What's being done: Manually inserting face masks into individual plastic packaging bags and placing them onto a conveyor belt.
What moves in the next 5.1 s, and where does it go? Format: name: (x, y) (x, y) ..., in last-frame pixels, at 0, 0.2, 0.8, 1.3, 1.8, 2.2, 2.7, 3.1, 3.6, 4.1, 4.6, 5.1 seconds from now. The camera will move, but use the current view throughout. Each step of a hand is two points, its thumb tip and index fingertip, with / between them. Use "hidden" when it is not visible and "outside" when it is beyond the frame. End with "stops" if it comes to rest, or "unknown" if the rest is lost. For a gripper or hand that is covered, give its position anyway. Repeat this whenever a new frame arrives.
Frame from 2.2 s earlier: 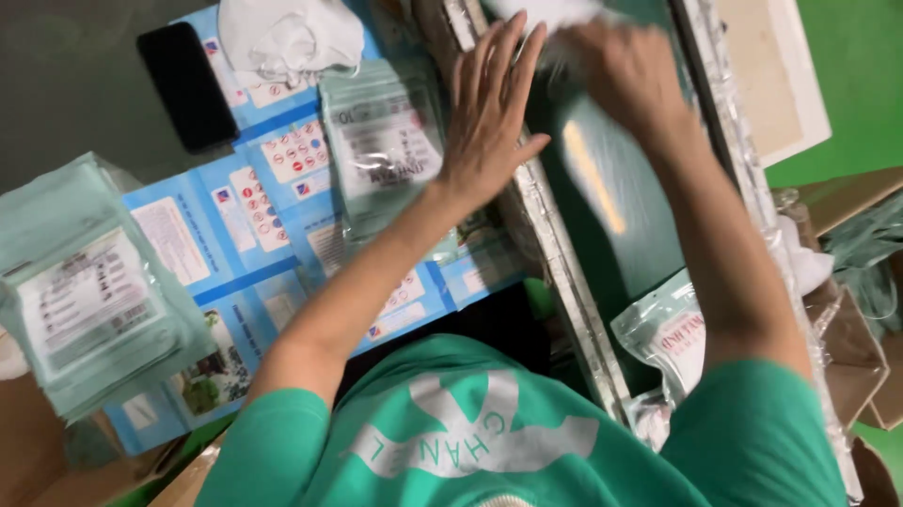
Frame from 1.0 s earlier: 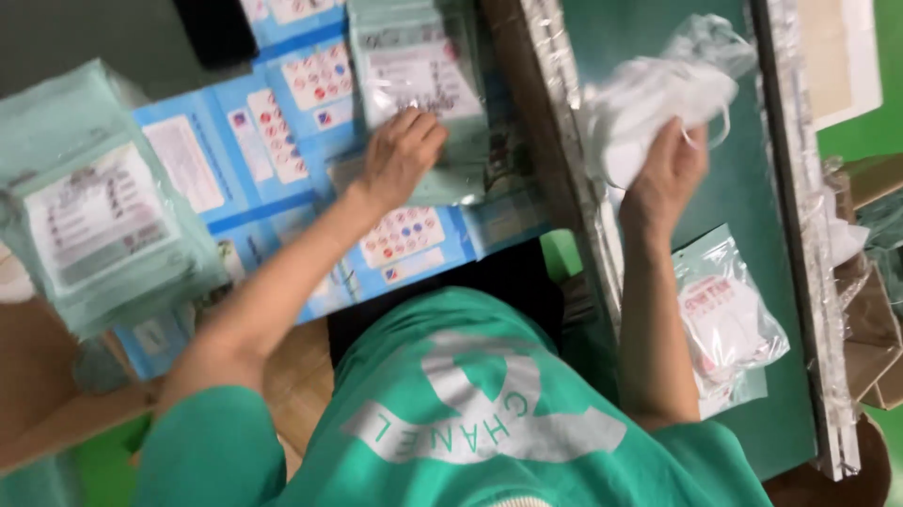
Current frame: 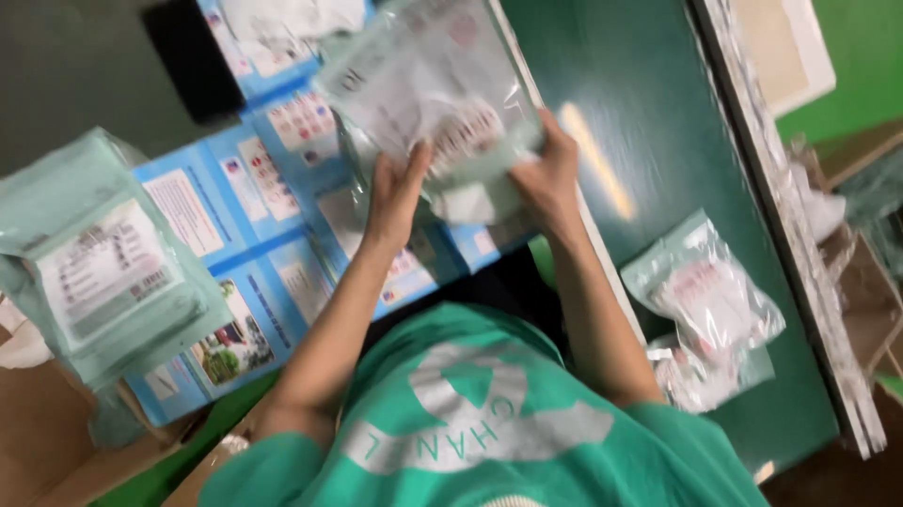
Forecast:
stack of white face masks: (454, 152) (451, 149) (470, 169) (536, 212) (605, 213) (654, 274) (728, 365) stops
green printed plastic bag: (427, 92) (388, 59) (479, 167) (535, 199) (614, 198) (662, 264) (726, 353) stops
stack of white face masks: hidden hidden hidden hidden hidden outside (602, 37) (650, 133) (668, 129) (476, 147) (444, 130) (460, 132)
green printed plastic bag: hidden hidden (395, 95) (395, 95) (395, 95) (395, 95) (395, 95) (395, 95) (395, 95) (392, 99) (423, 88) (379, 75)
left hand: (425, 149)/(411, 139) (433, 131)/(423, 117) (457, 164)/(451, 128) (472, 155)/(468, 156) (514, 152)/(515, 129) (473, 122)/(468, 69) (575, 29)/outside (625, 181)/(642, 43) (622, 156)/(644, 67) (434, 148)/(438, 139) (459, 141)/(454, 143) (431, 127)/(419, 109)
right hand: (497, 135)/(511, 104) (486, 151)/(483, 138) (506, 186)/(515, 161) (613, 144)/(607, 146) (646, 147)/(659, 136) outside (610, 75)/outside (629, 171)/(714, 83) (675, 144)/(697, 96) (508, 134)/(503, 123) (483, 140)/(495, 124) (496, 145)/(491, 122)

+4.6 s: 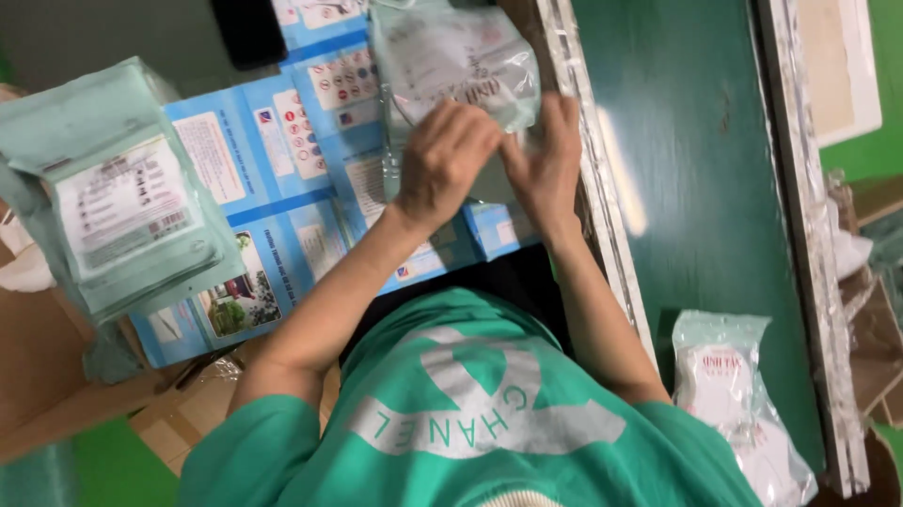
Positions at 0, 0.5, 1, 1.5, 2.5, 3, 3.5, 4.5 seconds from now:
stack of white face masks: (473, 120) (485, 123) (492, 143) (511, 182) (693, 395) stops
green printed plastic bag: (459, 73) (413, 54) (469, 145) (534, 160) (695, 383) stops
stack of white face masks: hidden hidden hidden hidden hidden outside (673, 171) (465, 157)
green printed plastic bag: hidden hidden (418, 84) (418, 84) (418, 84) (418, 84) (418, 84) (399, 85)
left hand: (488, 132)/(482, 133) (461, 115)/(449, 95) (504, 181)/(517, 154) (464, 119)/(470, 126) (549, 170)/(561, 149) (573, 57)/outside (641, 209)/(648, 92) (439, 146)/(439, 143)
right hand: (510, 134)/(525, 119) (526, 141)/(522, 116) (553, 149)/(553, 126) (631, 145)/(656, 119) outside outside (629, 202)/(695, 148) (493, 142)/(490, 131)

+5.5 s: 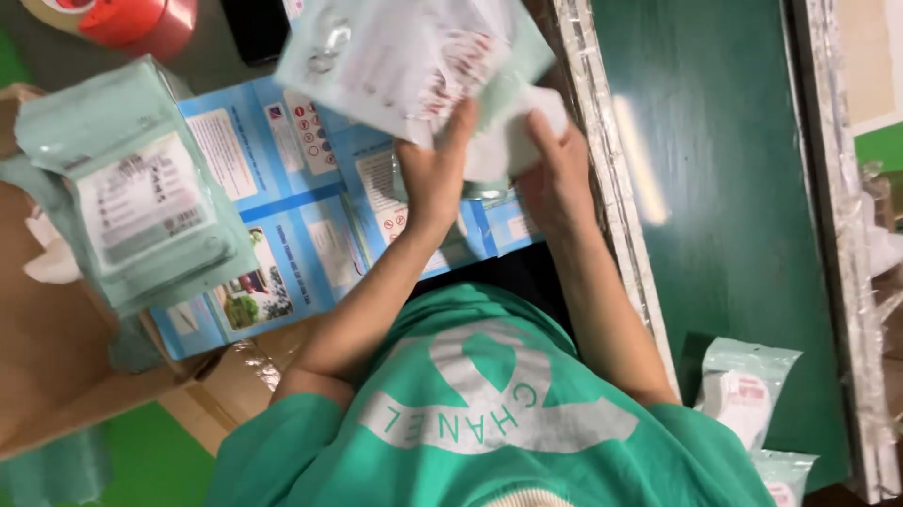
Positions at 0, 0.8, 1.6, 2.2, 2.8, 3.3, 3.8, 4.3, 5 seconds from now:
stack of white face masks: (487, 106) (494, 160) (506, 189) (753, 225) (766, 312) (777, 390) stops
green printed plastic bag: (409, 59) (487, 160) (500, 171) (751, 226) (760, 313) (767, 386) stops
stack of white face masks: hidden hidden hidden hidden outside (708, 106) (682, 149) (611, 113) (471, 107)
green printed plastic bag: hidden (418, 60) (418, 60) (418, 60) (418, 60) (418, 60) (418, 60) (439, 56) (451, 36)
red tape dispenser with tape roll: (120, 20) (120, 20) (120, 20) outside outside stops
left hand: (469, 106)/(460, 83) (497, 149)/(499, 130) (471, 144)/(472, 134) unknown
right hand: (527, 112)/(533, 97) (525, 164)/(529, 150) (567, 133)/(574, 135) (722, 214)/(749, 191) outside (702, 138)/(877, 58) (656, 159)/(750, 107) (631, 121)/(634, 102) (502, 126)/(517, 113)

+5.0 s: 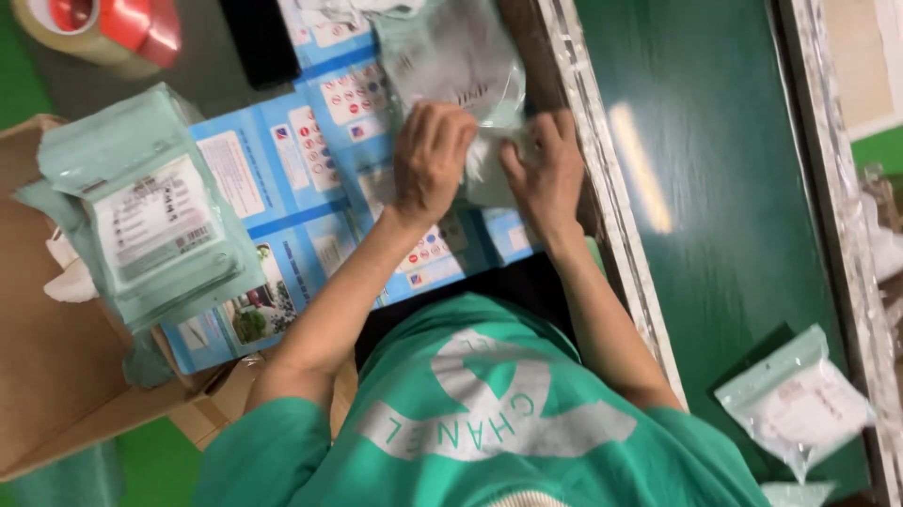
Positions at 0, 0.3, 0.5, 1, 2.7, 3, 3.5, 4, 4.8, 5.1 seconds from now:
stack of white face masks: (477, 127) (507, 139) (492, 120) (495, 105) hidden hidden (765, 425) stops
green printed plastic bag: (451, 63) (503, 76) (457, 72) (507, 100) hidden hidden (767, 423) stops
stack of white face masks: hidden hidden hidden hidden outside outside (706, 138) (718, 134) (679, 124) (495, 143)
left hand: (474, 127)/(468, 125) (471, 140)/(437, 94) (494, 129)/(475, 98) (548, 220)/(549, 210) (509, 144)/(511, 108) (526, 60)/outside (663, 173)/(708, 50) (664, 202)/(705, 74) (478, 144)/(476, 143) (468, 133)/(481, 122)
right hand: (509, 143)/(523, 130) (532, 124)/(539, 102) (541, 114)/(559, 87) (571, 130)/(565, 113) outside outside (693, 168)/(794, 97) (672, 178)/(800, 105) (687, 142)/(696, 116) (517, 141)/(512, 132)

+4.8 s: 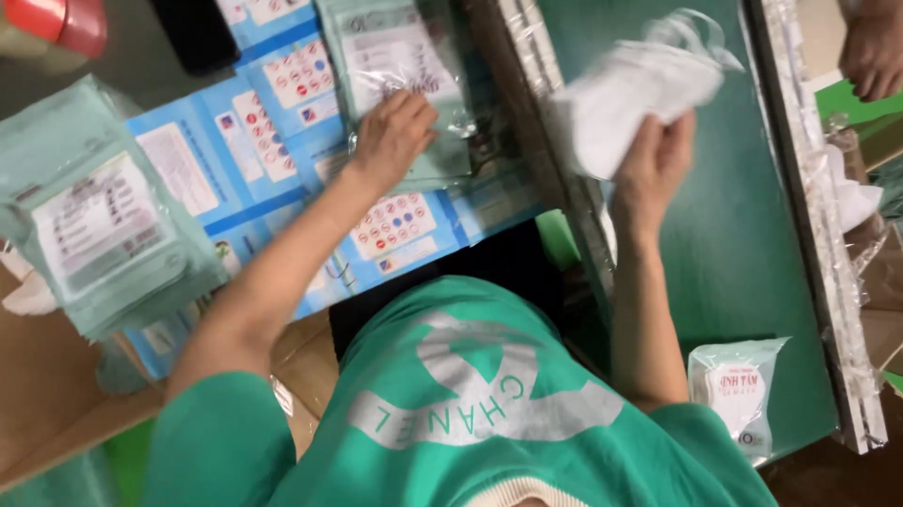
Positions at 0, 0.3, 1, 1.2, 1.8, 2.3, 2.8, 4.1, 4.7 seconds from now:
stack of white face masks: (635, 99) (448, 126) (435, 134) (433, 98) (448, 101) (475, 123) (524, 187) (686, 167) (686, 167)
green printed plastic bag: (395, 68) (387, 58) (375, 79) (411, 61) (369, 30) (461, 114) (527, 172) (686, 167) (686, 167)
stack of white face masks: hidden hidden hidden hidden hidden hidden hidden outside (644, 52)
left hand: (435, 128)/(432, 127) (426, 117)/(439, 104) (400, 120)/(402, 110) (435, 125)/(429, 119) (431, 113)/(429, 95) (457, 138)/(451, 92) (463, 131)/(464, 128) (547, 91)/(543, 15) (609, 133)/outside
right hand: (644, 118)/(652, 90) (471, 123)/(467, 114) (454, 130)/(454, 123) (460, 127)/(478, 112) (488, 135)/(474, 124) (517, 143)/(526, 122) (608, 119)/(604, 113) outside (612, 92)/outside

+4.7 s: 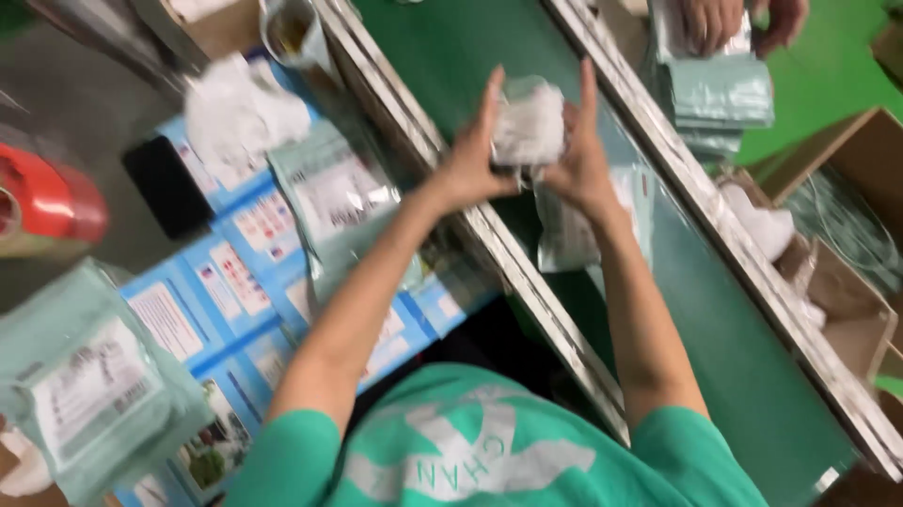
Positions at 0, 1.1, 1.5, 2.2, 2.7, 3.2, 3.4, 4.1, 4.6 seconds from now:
stack of white face masks: (529, 124) (427, 163) (339, 243) (348, 240) (310, 214) (353, 275) (388, 266) (517, 274) (569, 279)
green printed plastic bag: (336, 194) (326, 173) (306, 198) (337, 170) (304, 190) (349, 260) (400, 235) (527, 254) (569, 276)
left hand: (526, 191)/(500, 72) (368, 220)/(370, 214) (360, 221)/(364, 211) (337, 229)/(311, 214) (388, 229)/(379, 208) (397, 239)/(388, 209) (369, 226)/(372, 218) (491, 240)/(488, 222) (475, 224)/(472, 190)
right hand: (515, 159)/(585, 62) (493, 146)/(483, 147) (403, 205)/(407, 187) (415, 195)/(418, 178) (408, 214)/(398, 204) (428, 245)/(427, 225) (464, 214)/(473, 185) (586, 219)/(586, 220) (503, 74)/(479, 26)

